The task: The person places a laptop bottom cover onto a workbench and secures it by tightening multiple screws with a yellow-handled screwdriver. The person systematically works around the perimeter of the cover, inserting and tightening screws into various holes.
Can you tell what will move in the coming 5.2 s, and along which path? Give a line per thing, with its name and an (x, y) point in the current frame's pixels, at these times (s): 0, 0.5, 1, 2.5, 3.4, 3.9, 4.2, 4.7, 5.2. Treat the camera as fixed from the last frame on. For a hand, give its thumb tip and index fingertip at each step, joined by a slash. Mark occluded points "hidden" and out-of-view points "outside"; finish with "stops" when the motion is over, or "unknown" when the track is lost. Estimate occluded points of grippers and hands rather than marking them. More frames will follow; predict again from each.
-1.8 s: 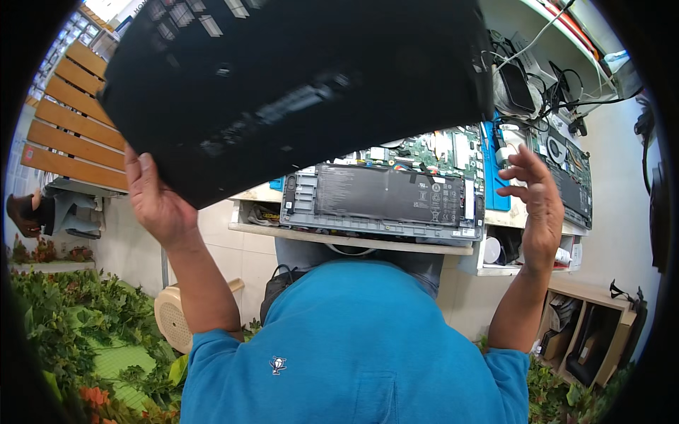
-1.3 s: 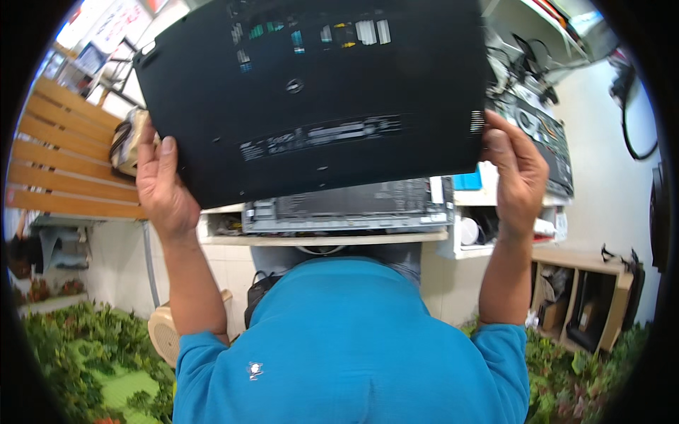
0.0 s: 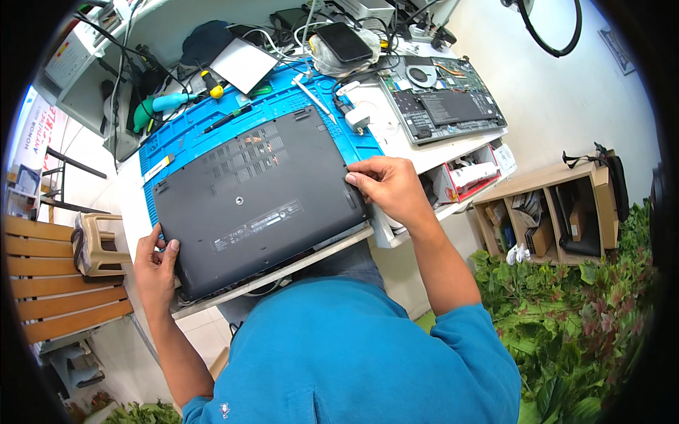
left hand: (175, 242)/(160, 226) (162, 207)/(156, 199) (162, 200)/(158, 197) (164, 192)/(167, 189) (170, 214)/(162, 201) (171, 214)/(162, 198) (173, 217)/(166, 197) (181, 245)/(176, 234) (190, 271)/(188, 272)
right hand: (351, 177)/(352, 172) (339, 139)/(338, 133) (330, 127)/(333, 129) (329, 115)/(327, 113) (220, 236)/(199, 185) (220, 234)/(200, 182) (225, 240)/(202, 186) (226, 244)/(202, 183) (226, 241)/(200, 178)

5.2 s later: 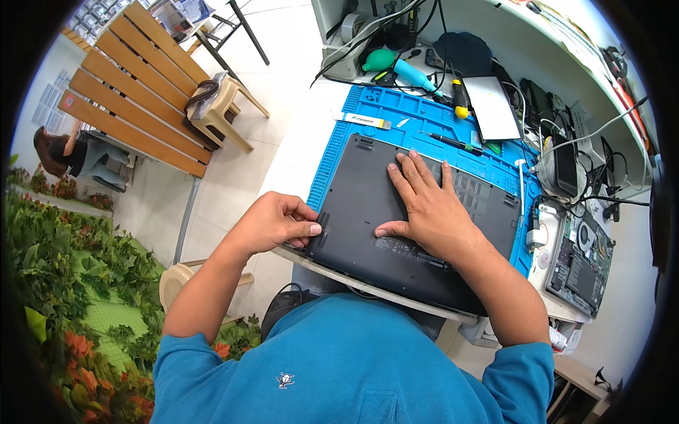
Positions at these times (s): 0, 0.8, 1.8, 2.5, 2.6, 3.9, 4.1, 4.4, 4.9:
black laptop bottom cover: (416, 223) (417, 225) (418, 228) (419, 226) (420, 226) (429, 225) (437, 232) (441, 240) (440, 240)
left hand: (320, 227)/(314, 222) (315, 249)/(314, 236) (308, 240)/(314, 237) (309, 250)/(324, 256) (314, 251)/(330, 258) (449, 259)/(462, 250) (495, 222)/(511, 209) (497, 222)/(510, 208) (485, 261)/(501, 259)
right hand: (376, 235)/(396, 165) (487, 306)/(497, 295) (499, 306)/(493, 308) (470, 312)/(457, 309) (466, 308)/(451, 307) (493, 292)/(487, 290) (491, 282)/(486, 286) (487, 284)/(480, 296) (487, 284)/(479, 295)

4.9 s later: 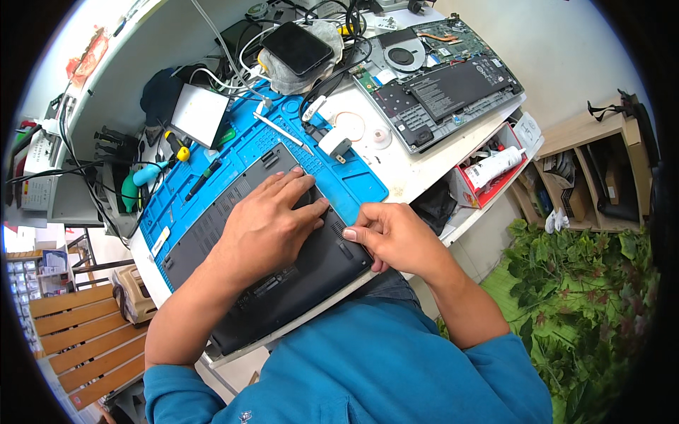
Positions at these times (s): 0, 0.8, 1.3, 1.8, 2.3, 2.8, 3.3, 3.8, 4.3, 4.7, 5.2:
black laptop bottom cover: (271, 252) (258, 248) (262, 253) stops
yellow and black screwdriver: (176, 146) (176, 146) (176, 146) (176, 146) (176, 146) (176, 146) (176, 146) (186, 145) (69, 280) (98, 242) (96, 249)
left hand: (314, 224)/(325, 204) (285, 244)/(262, 197) (266, 219)/(243, 183) (233, 242)/(205, 218) (215, 259)/(189, 240) (195, 202)/(188, 190) (208, 182)/(210, 166) (182, 152)/(190, 136) (75, 278)/(49, 282) (106, 235)/(76, 239) (102, 241)/(73, 244)
right hand: (347, 231)/(358, 241) (360, 250)/(371, 249) (270, 215)/(253, 176) (259, 234)/(240, 190) (256, 235)/(237, 189) (260, 233)/(243, 189) (297, 258)/(278, 214) (307, 263)/(289, 222) (313, 265)/(294, 221) (301, 253)/(284, 208) (295, 251)/(277, 204)

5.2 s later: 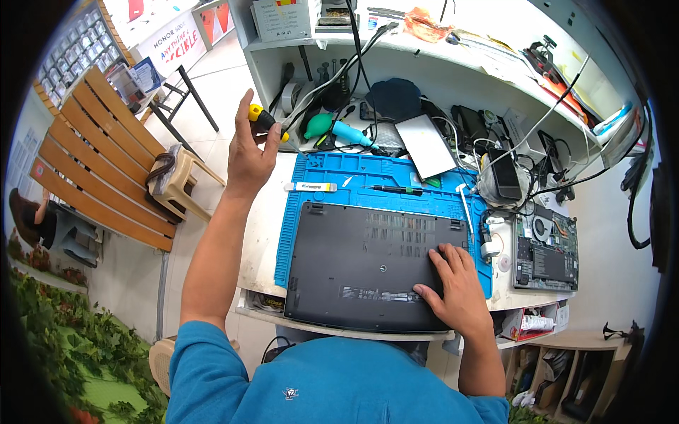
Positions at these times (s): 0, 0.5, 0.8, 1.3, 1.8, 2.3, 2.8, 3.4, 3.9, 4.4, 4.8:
yellow and black screwdriver: (268, 124) (277, 125) (273, 121) (258, 151) (257, 165) (260, 164) (261, 161) (276, 159) (292, 172) (280, 161) (279, 160)
left hand: (277, 127)/(250, 92) (286, 127)/(261, 93) (283, 123)/(257, 90) (269, 155)/(240, 112) (268, 171)/(240, 127) (273, 171)/(246, 126) (273, 168)/(248, 124) (289, 166)/(271, 124) (305, 153)/(300, 137) (282, 146)/(281, 138) (281, 151)/(282, 137)
right hand: (419, 288)/(435, 252) (416, 280)/(430, 245) (371, 219)/(371, 198) (336, 197)/(332, 191) (350, 198)/(346, 193) (353, 202)/(348, 198) (344, 202)/(340, 196) (331, 200)/(322, 191) (291, 203)/(293, 189) (369, 219)/(366, 212) (409, 284)/(402, 273)

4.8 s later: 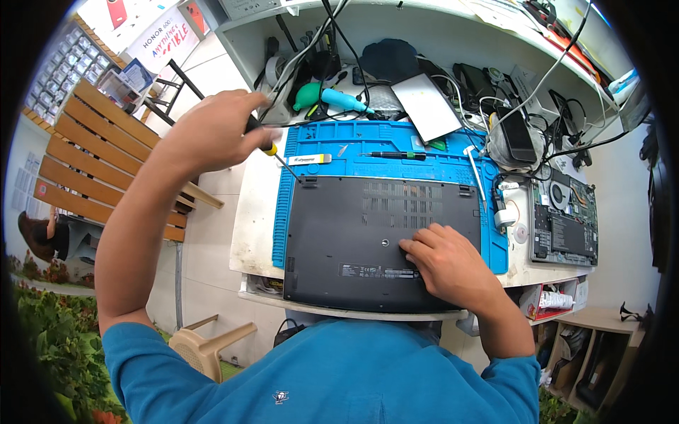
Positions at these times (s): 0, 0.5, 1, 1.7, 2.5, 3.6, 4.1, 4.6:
yellow and black screwdriver: (260, 136) (269, 136) (267, 125) (345, 197) (392, 217) (395, 225) (386, 222) (385, 216)
left hand: (262, 127)/(264, 112) (274, 132)/(286, 106) (280, 132)/(273, 97) (364, 212)/(336, 141) (393, 221)/(411, 193) (405, 211)/(417, 191) (375, 212)/(404, 194) (390, 217)/(412, 184)
right hand: (415, 260)/(407, 247) (445, 274)/(442, 259) (438, 279)/(436, 263) (374, 292)/(382, 254) (376, 289)/(382, 253) (400, 262)/(402, 253) (457, 243)/(461, 230) (459, 247)/(463, 228)

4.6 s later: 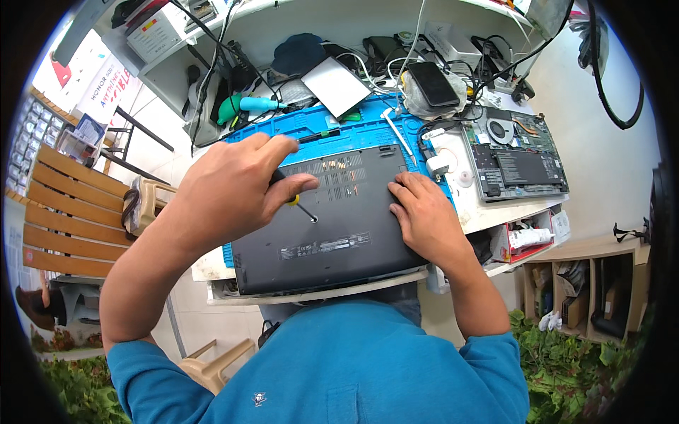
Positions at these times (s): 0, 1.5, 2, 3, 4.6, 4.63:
yellow and black screwdriver: (285, 189) (188, 116) (208, 102) (371, 89) (354, 73) (354, 73)
tiny screw: hidden hidden (271, 138) (402, 148) (406, 142) (406, 142)
left hand: (292, 189)/(301, 153) (205, 117)/(168, 99) (229, 103)/(183, 75) (387, 101)/(358, 46) (382, 91)/(323, 22) (382, 92)/(323, 22)
right hand: (395, 206)/(394, 187) (405, 212)/(401, 189) (398, 180)/(398, 165) (390, 170)/(403, 155) (396, 149)/(401, 145) (396, 149)/(401, 145)

